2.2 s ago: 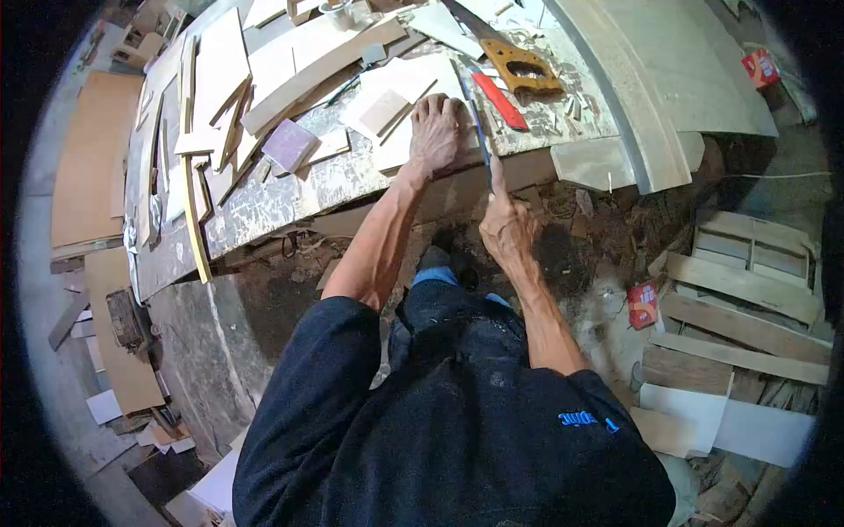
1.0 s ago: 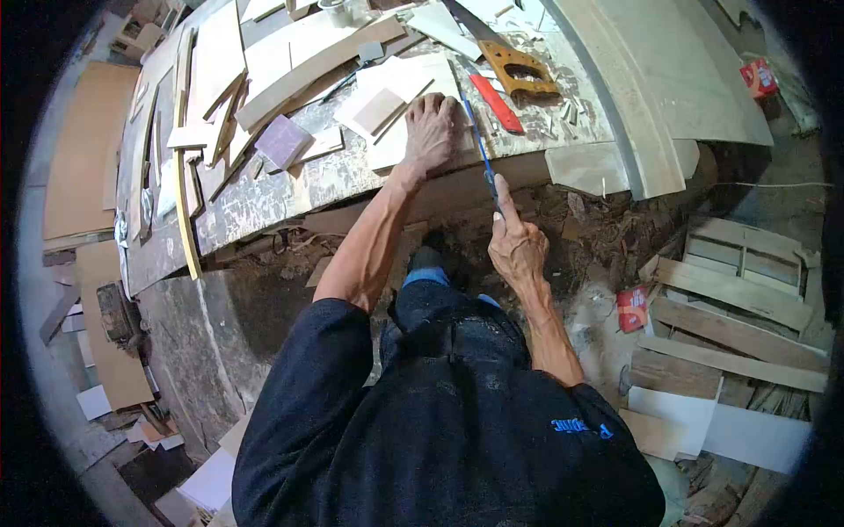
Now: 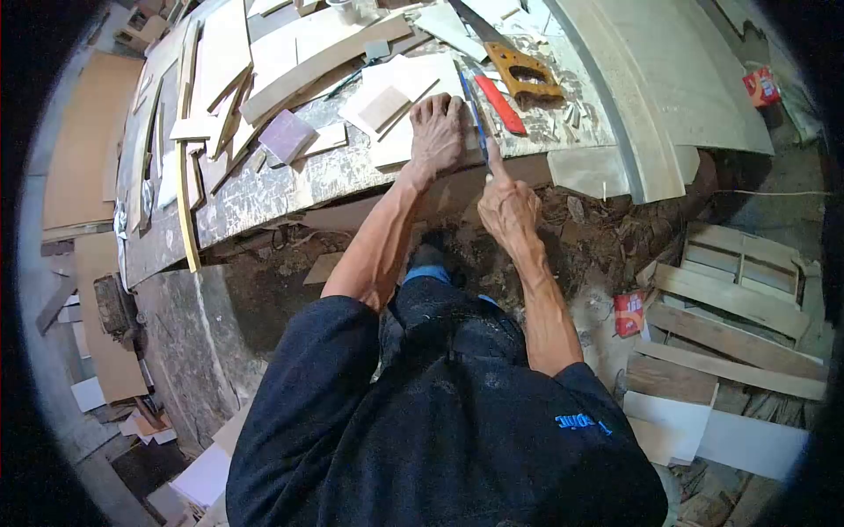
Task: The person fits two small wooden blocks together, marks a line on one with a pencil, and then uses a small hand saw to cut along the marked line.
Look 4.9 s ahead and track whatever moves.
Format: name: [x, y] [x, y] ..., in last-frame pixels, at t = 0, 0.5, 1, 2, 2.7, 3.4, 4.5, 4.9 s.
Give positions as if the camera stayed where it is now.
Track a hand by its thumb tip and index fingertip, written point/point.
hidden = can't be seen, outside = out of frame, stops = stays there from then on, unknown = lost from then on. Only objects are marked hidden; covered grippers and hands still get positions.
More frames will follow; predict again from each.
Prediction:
small blue hand saw: [477, 121] [482, 140] [473, 114] [485, 141] [484, 138] [483, 137] [482, 138] [478, 132]

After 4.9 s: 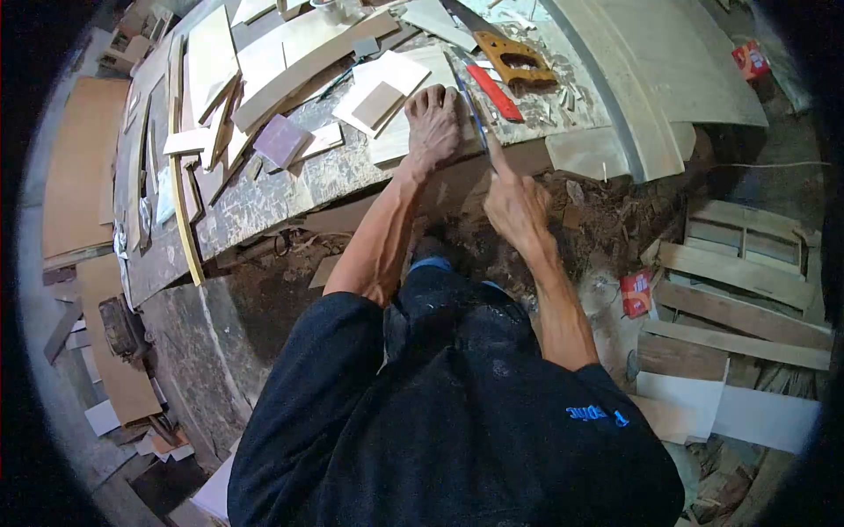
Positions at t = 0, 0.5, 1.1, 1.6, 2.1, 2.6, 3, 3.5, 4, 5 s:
small blue hand saw: [475, 121] [468, 99] [478, 129] [473, 106] [481, 122] [478, 111] [475, 106] [482, 120] [471, 98] [477, 117]
right hand: [496, 180]/[497, 135] [487, 157]/[488, 112] [498, 192]/[501, 141] [492, 159]/[488, 114] [503, 185]/[505, 137] [500, 176]/[501, 130] [497, 172]/[496, 125] [500, 179]/[500, 133] [491, 161]/[492, 119] [496, 178]/[497, 131]

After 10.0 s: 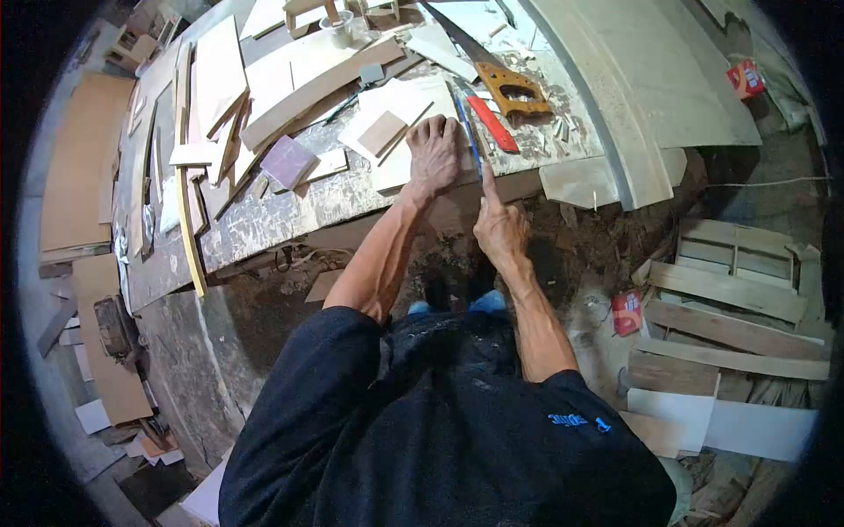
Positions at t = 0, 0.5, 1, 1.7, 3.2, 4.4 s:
small blue hand saw: [475, 150] [477, 161] [476, 155] [477, 167] [492, 156] [479, 156]
right hand: [487, 208]/[492, 166] [487, 224]/[495, 182] [485, 214]/[493, 175] [485, 223]/[494, 186] [487, 203]/[502, 164] [485, 220]/[497, 170]

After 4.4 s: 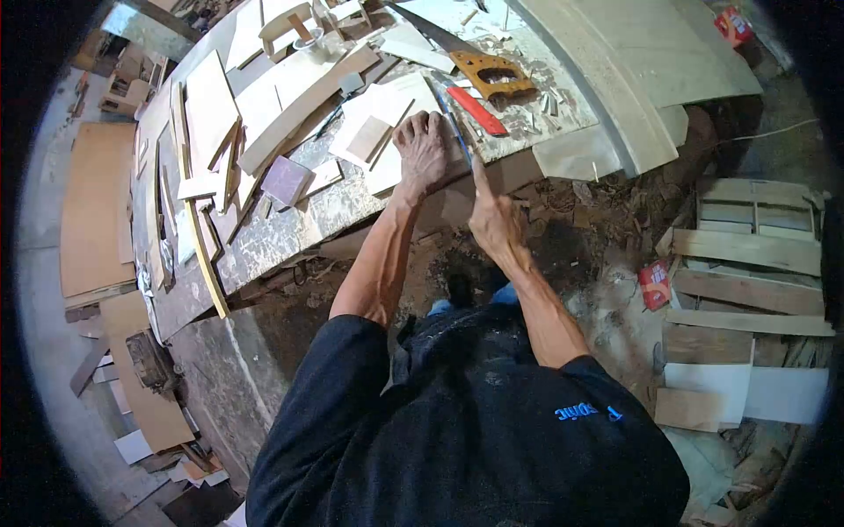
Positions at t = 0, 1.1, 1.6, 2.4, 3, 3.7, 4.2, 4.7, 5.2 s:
small blue hand saw: [463, 145] [453, 135] [464, 159] [464, 155] [453, 132] [458, 141] [448, 125] [460, 150] [461, 148]
right hand: [481, 208]/[483, 155] [477, 204]/[475, 148] [487, 221]/[486, 176] [484, 216]/[484, 174] [472, 191]/[474, 150] [478, 198]/[477, 156] [469, 182]/[470, 139] [480, 205]/[479, 160] [483, 207]/[483, 165]

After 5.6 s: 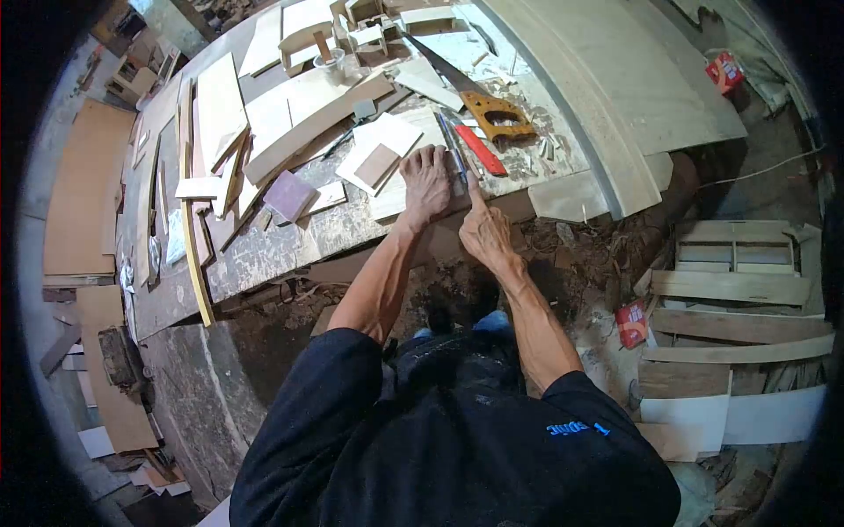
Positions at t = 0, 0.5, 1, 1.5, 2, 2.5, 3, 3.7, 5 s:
small blue hand saw: [456, 155] [456, 160] [469, 183] [468, 185] [459, 164] [464, 176] [471, 195] [469, 184] [462, 168]
right hand: [472, 217]/[475, 170] [469, 217]/[474, 167] [488, 246]/[491, 195] [487, 242]/[488, 192] [473, 215]/[478, 174] [476, 233]/[484, 190] [485, 254]/[491, 212] [479, 239]/[485, 201] [475, 217]/[478, 180]

